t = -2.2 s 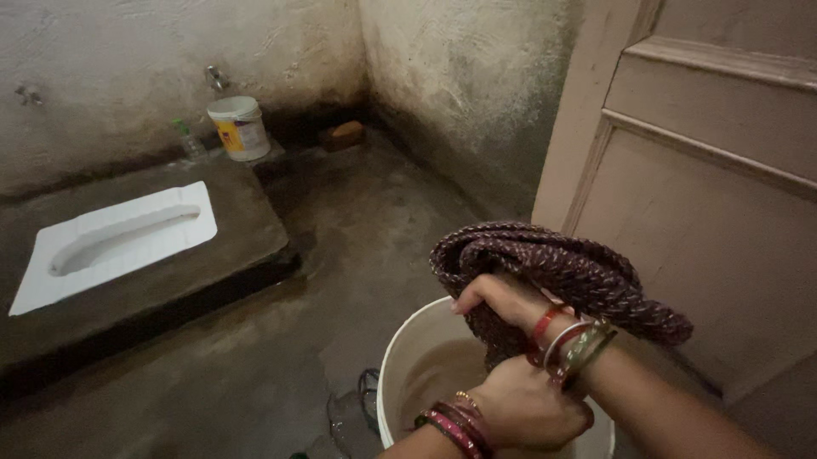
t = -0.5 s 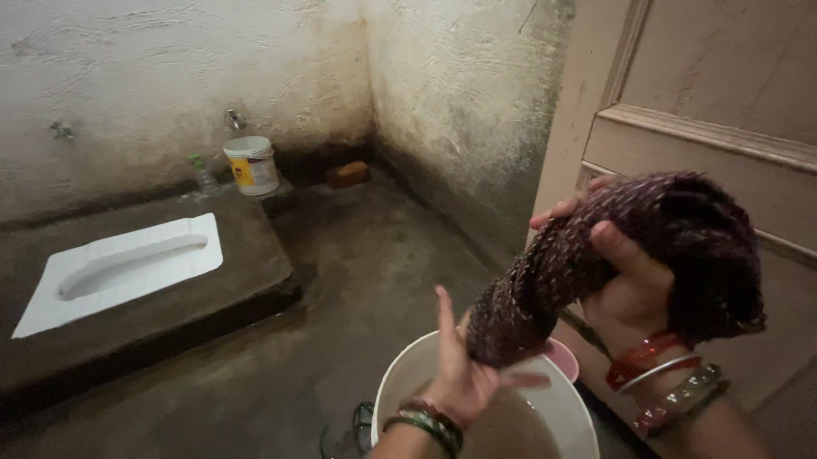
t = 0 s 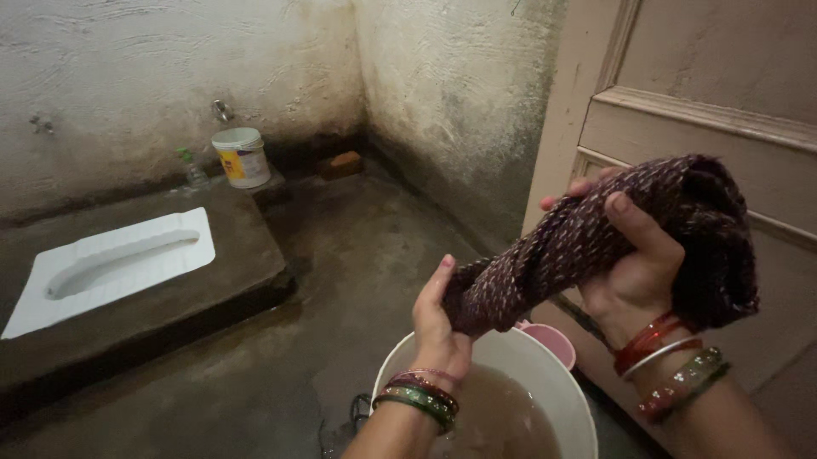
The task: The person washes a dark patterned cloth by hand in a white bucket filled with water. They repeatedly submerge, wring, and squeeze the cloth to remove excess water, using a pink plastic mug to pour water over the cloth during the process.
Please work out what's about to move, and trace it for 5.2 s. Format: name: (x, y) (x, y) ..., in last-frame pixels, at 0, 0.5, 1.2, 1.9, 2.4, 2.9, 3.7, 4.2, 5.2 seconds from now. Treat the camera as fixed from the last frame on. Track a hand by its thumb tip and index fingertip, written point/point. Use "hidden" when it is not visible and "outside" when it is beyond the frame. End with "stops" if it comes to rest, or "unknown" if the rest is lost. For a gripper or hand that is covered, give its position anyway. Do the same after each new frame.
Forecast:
dark maroon patterned cloth: (600, 238) (624, 242) (580, 244) (544, 264) (510, 303) (500, 294) (499, 291) (496, 290) (553, 274)
left hand: (446, 257)/(476, 263) (465, 303)/(507, 339) (469, 239)/(454, 229) (596, 360)/(595, 362) (576, 423)/(550, 425) (554, 416)/(539, 418) (548, 418)/(543, 415) (546, 425)/(548, 410) (505, 343)/(500, 304)
right hand: (611, 201)/(602, 180) (559, 238)/(566, 200) (634, 201)/(591, 187) (540, 226)/(511, 236) (487, 298)/(478, 289) (475, 316)/(473, 322) (461, 332)/(471, 329) (458, 338)/(468, 330) (557, 235)/(542, 229)

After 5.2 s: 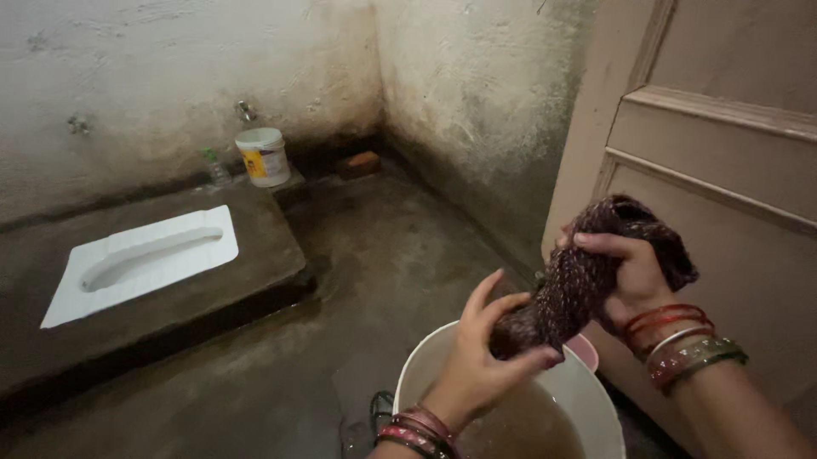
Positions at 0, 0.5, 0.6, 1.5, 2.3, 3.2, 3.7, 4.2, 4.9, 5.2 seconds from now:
dark maroon patterned cloth: (581, 278) (566, 279) (566, 284) (574, 248) (563, 249) (597, 250) (548, 257) (558, 271) (547, 271) (541, 280)
left hand: (532, 348)/(526, 308) (516, 341)/(564, 363) (525, 346)/(580, 365) (456, 239)/(471, 248) (455, 234)/(431, 225) (433, 250)/(509, 252) (466, 242)/(448, 255) (557, 305)/(540, 321) (580, 356)/(571, 361) (570, 356)/(555, 367)
right hand: (584, 239)/(567, 232) (545, 320)/(518, 255) (544, 332)/(514, 262) (645, 208)/(589, 196) (665, 210)/(619, 207) (694, 224)/(612, 200) (620, 207)/(572, 211) (570, 226)/(531, 240) (539, 249)/(518, 245) (531, 259)/(517, 258)

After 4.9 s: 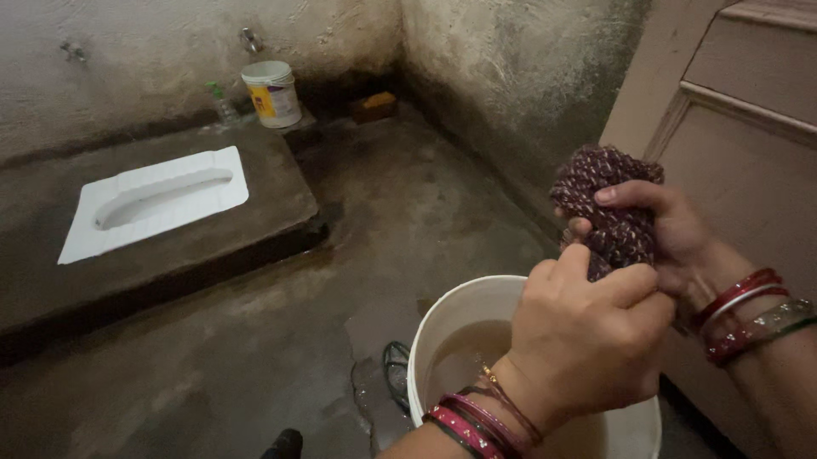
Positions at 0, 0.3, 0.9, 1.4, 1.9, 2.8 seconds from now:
dark maroon patterned cloth: (610, 223) (599, 234) (642, 217) (681, 182) (636, 155) (574, 279)
left hand: (648, 325)/(637, 330) (632, 324)/(612, 335) (566, 276)/(534, 258) (632, 200)/(607, 182) (518, 154)/(532, 163) (638, 238)/(620, 210)
right hand: (599, 197)/(570, 191) (585, 209)/(566, 208) (699, 114)/(635, 138) (591, 224)/(611, 206) (612, 226)/(639, 146) (599, 163)/(575, 162)

